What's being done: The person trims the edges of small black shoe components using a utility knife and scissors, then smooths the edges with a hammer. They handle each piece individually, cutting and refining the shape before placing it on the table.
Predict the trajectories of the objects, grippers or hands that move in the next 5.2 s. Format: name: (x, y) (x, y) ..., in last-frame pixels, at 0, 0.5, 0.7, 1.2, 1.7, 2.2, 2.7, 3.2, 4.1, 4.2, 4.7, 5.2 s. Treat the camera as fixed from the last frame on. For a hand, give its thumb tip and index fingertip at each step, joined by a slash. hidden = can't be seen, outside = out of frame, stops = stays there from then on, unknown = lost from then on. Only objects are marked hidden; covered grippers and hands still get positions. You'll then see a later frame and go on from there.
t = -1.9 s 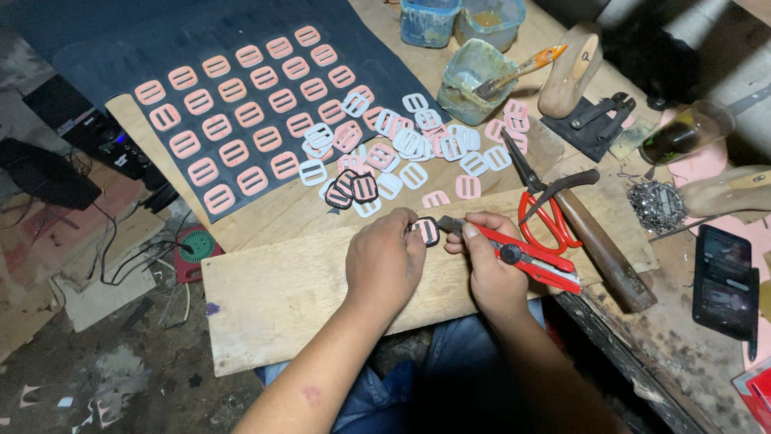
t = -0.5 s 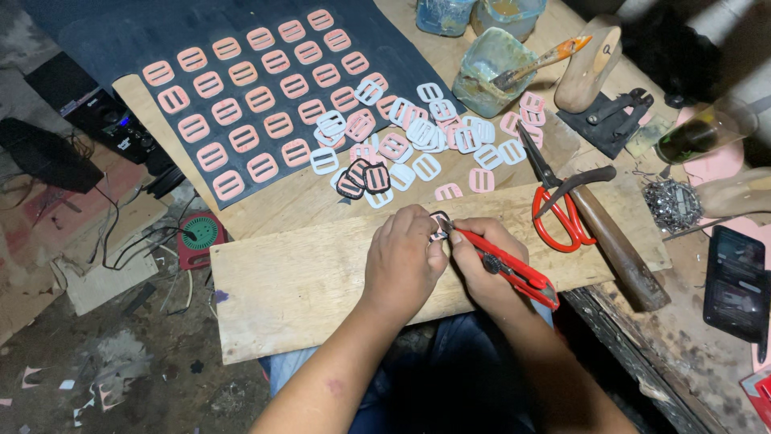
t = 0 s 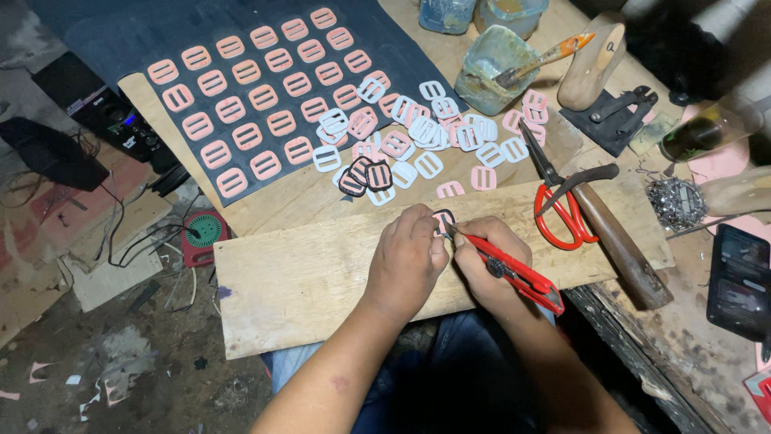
black and pink buckle piece: (442, 224) (438, 229) (439, 229) (436, 240) (433, 228) (433, 223) (435, 221) (432, 224) (427, 232) (426, 235) (429, 231) (410, 218)
red utility knife: (501, 266) (533, 257) (532, 254) (518, 252) (497, 253) (494, 260) (493, 263) (516, 250) (453, 173) stops
wooden-handled hammer: (612, 230) (612, 230) (612, 230) (612, 230) (612, 230) (612, 230) (612, 230) (612, 230) (622, 232) (621, 232) (648, 197) (651, 188)
left hand: (439, 244)/(436, 220) (441, 246)/(438, 220) (435, 248)/(442, 214) (434, 255)/(433, 238) (433, 246)/(428, 230) (432, 241)/(429, 231) (434, 238)/(429, 221) (434, 239)/(431, 212) (420, 240)/(425, 221) (424, 243)/(427, 224) (420, 239)/(432, 211) (413, 228)/(412, 205)
right hand: (460, 239)/(463, 231) (497, 220)/(498, 208) (498, 221)/(496, 208) (476, 228)/(475, 216) (452, 232)/(455, 216) (451, 236)/(453, 224) (452, 239)/(454, 227) (480, 217)/(485, 205) (577, 198)/(591, 181) (583, 209)/(601, 189) (603, 167)/(615, 155) (556, 224)/(565, 201)

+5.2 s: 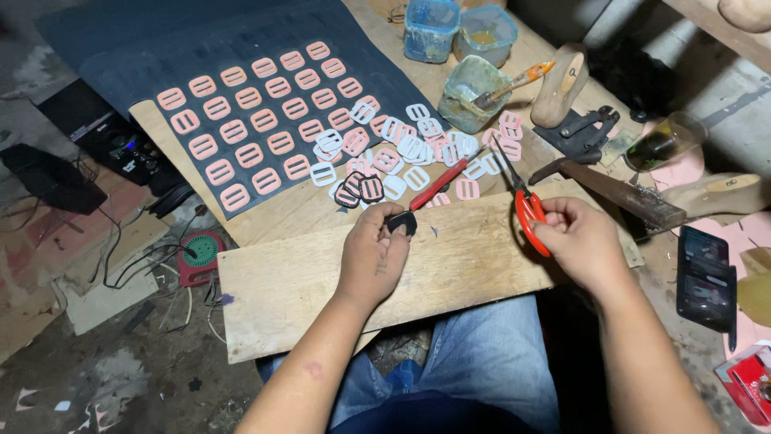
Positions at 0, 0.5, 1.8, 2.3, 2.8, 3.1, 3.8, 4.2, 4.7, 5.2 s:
red-handled scissors: (520, 192) (447, 300) (444, 301) stops
left hand: (403, 232)/(403, 211) (391, 222)/(388, 211) (384, 223)/(394, 216) (384, 224)/(394, 217) (391, 235)/(388, 213) (382, 227)/(390, 226) (378, 222)/(392, 225) (379, 223)/(394, 233) (379, 225)/(393, 237) (385, 234)/(386, 225)
right hand: (532, 226)/(540, 207) (469, 320)/(430, 316) (454, 317)/(436, 321) (451, 323)/(439, 326) (460, 320)/(431, 329) (455, 317)/(428, 328) (471, 307)/(432, 326) (448, 326)/(438, 326) (448, 326)/(441, 329) (456, 315)/(433, 328)

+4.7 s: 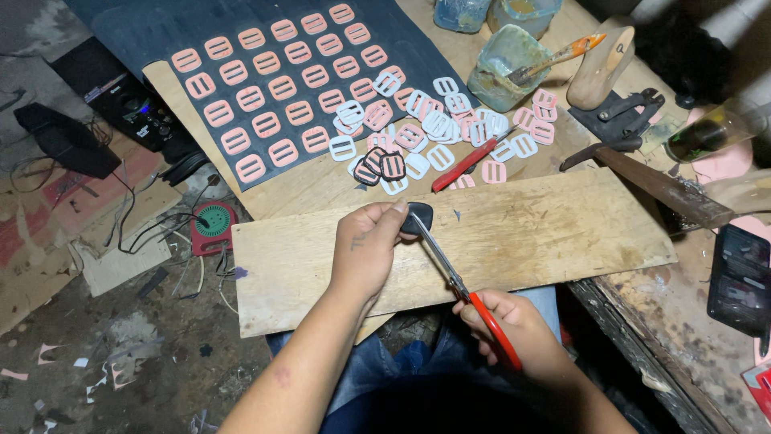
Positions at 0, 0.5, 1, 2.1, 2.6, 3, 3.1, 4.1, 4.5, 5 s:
red-handled scissors: (461, 289) (464, 289) (463, 291) (460, 291) (458, 294) (459, 291) (458, 291) (475, 274) (538, 169) (538, 171)
left hand: (403, 205)/(416, 219) (408, 214)/(409, 206) (401, 207)/(412, 213) (411, 215)/(409, 204) (394, 203)/(406, 207) (395, 201)/(408, 210) (396, 202)/(410, 213) (394, 202)/(404, 213) (409, 213)/(412, 208) (425, 222)/(425, 212)
right hand: (466, 314)/(458, 316) (479, 304)/(452, 315) (479, 303)/(456, 317) (478, 303)/(448, 319) (473, 304)/(444, 319) (473, 302)/(450, 318) (466, 307)/(450, 318) (475, 301)/(487, 297) (543, 194)/(562, 176) (435, 219)/(435, 205)

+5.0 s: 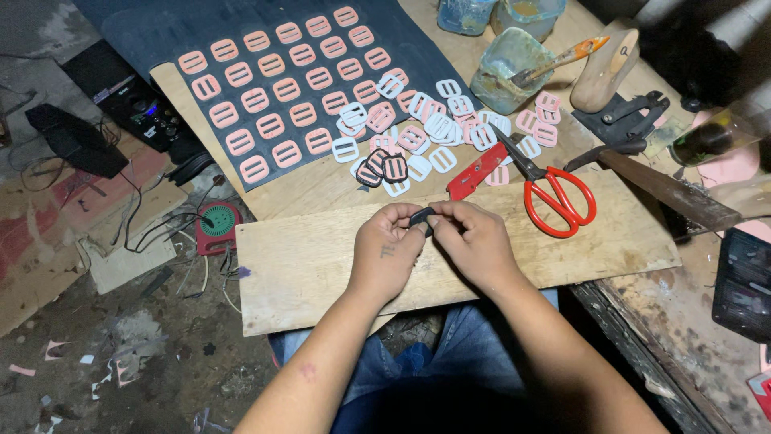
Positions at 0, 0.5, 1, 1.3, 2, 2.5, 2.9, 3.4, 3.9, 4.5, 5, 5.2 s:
black and pink buckle piece: (422, 218) (424, 219) (432, 220) (440, 222) (440, 226) (435, 226) (437, 230) (439, 223) (442, 212) (444, 203) (444, 213) (443, 210)
left hand: (425, 226)/(426, 215) (428, 225)/(424, 210) (435, 226)/(422, 209) (431, 225)/(430, 212) (434, 235)/(427, 220) (436, 234)/(433, 224) (434, 239)/(435, 222) (425, 222)/(428, 217) (432, 219)/(420, 203) (422, 206)/(411, 202) (438, 213)/(429, 197) (437, 214)/(428, 198)
right hand: (435, 222)/(436, 209) (444, 224)/(437, 213) (450, 229)/(443, 221) (456, 222)/(452, 215) (447, 231)/(444, 217) (450, 233)/(443, 221) (450, 231)/(446, 222) (455, 235)/(454, 228) (450, 230)/(443, 208) (443, 231)/(433, 213) (461, 217)/(456, 203) (457, 217)/(453, 203)

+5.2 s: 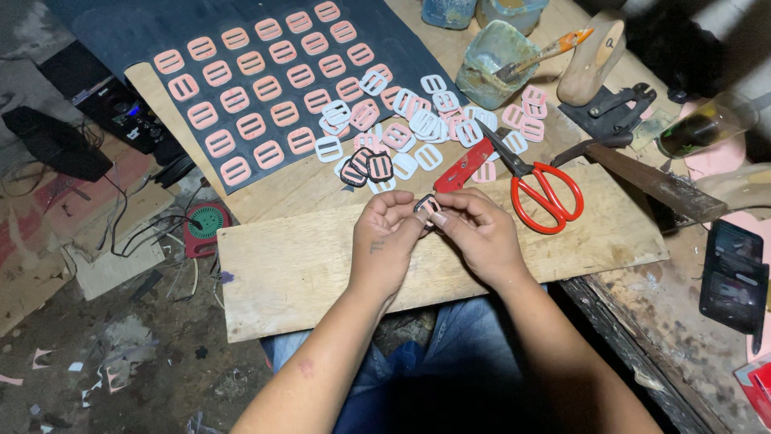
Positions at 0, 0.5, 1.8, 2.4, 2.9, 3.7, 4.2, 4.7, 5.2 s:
black and pink buckle piece: (428, 210) (417, 216) (399, 215) (399, 214) (398, 215) (378, 200) (404, 218) (412, 225) (414, 223)
wooden-handled hammer: (643, 177) (643, 177) (455, 229) (454, 227) (440, 233) (471, 238) (463, 275) stops
left hand: (421, 214)/(412, 197) (407, 223)/(410, 208) (400, 229)/(391, 199) (396, 230)/(387, 193) (396, 231)/(382, 187) (369, 205)/(374, 190) (399, 218)/(400, 200) (397, 224)/(409, 207) (400, 223)/(408, 204)
right hand: (442, 216)/(438, 202) (462, 206)/(459, 195) (442, 238)/(450, 225) (441, 238)/(446, 215) (428, 246)/(428, 220) (461, 259)/(475, 222) (441, 274)/(437, 247) (454, 278)/(445, 248) (442, 293)/(434, 265)

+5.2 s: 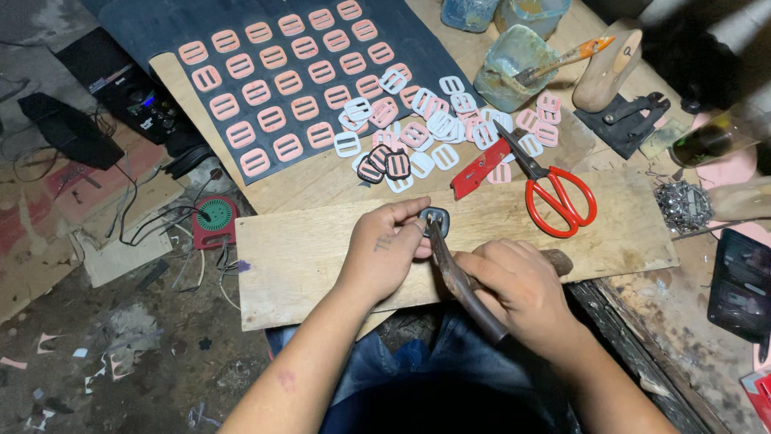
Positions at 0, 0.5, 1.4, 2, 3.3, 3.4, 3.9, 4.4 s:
black and pink buckle piece: (434, 222) (442, 233) (431, 231) (432, 241) (448, 238) (445, 239) (439, 240) (432, 225)
wooden-handled hammer: (488, 277) (488, 277) (495, 272) (501, 269) (488, 285) (485, 286) (489, 281) (506, 245)
left hand: (421, 221)/(428, 203) (422, 233)/(440, 221) (422, 236)/(431, 219) (427, 246)/(441, 233) (429, 240)/(444, 226) (426, 237)/(440, 222) (422, 248)/(443, 228) (414, 242)/(424, 227)
right hand: (462, 290)/(456, 262) (463, 278)/(459, 256) (473, 282)/(471, 258) (473, 282)/(469, 259) (460, 281)/(460, 258) (459, 283)/(459, 260) (463, 281)/(460, 259) (489, 257)/(497, 227)

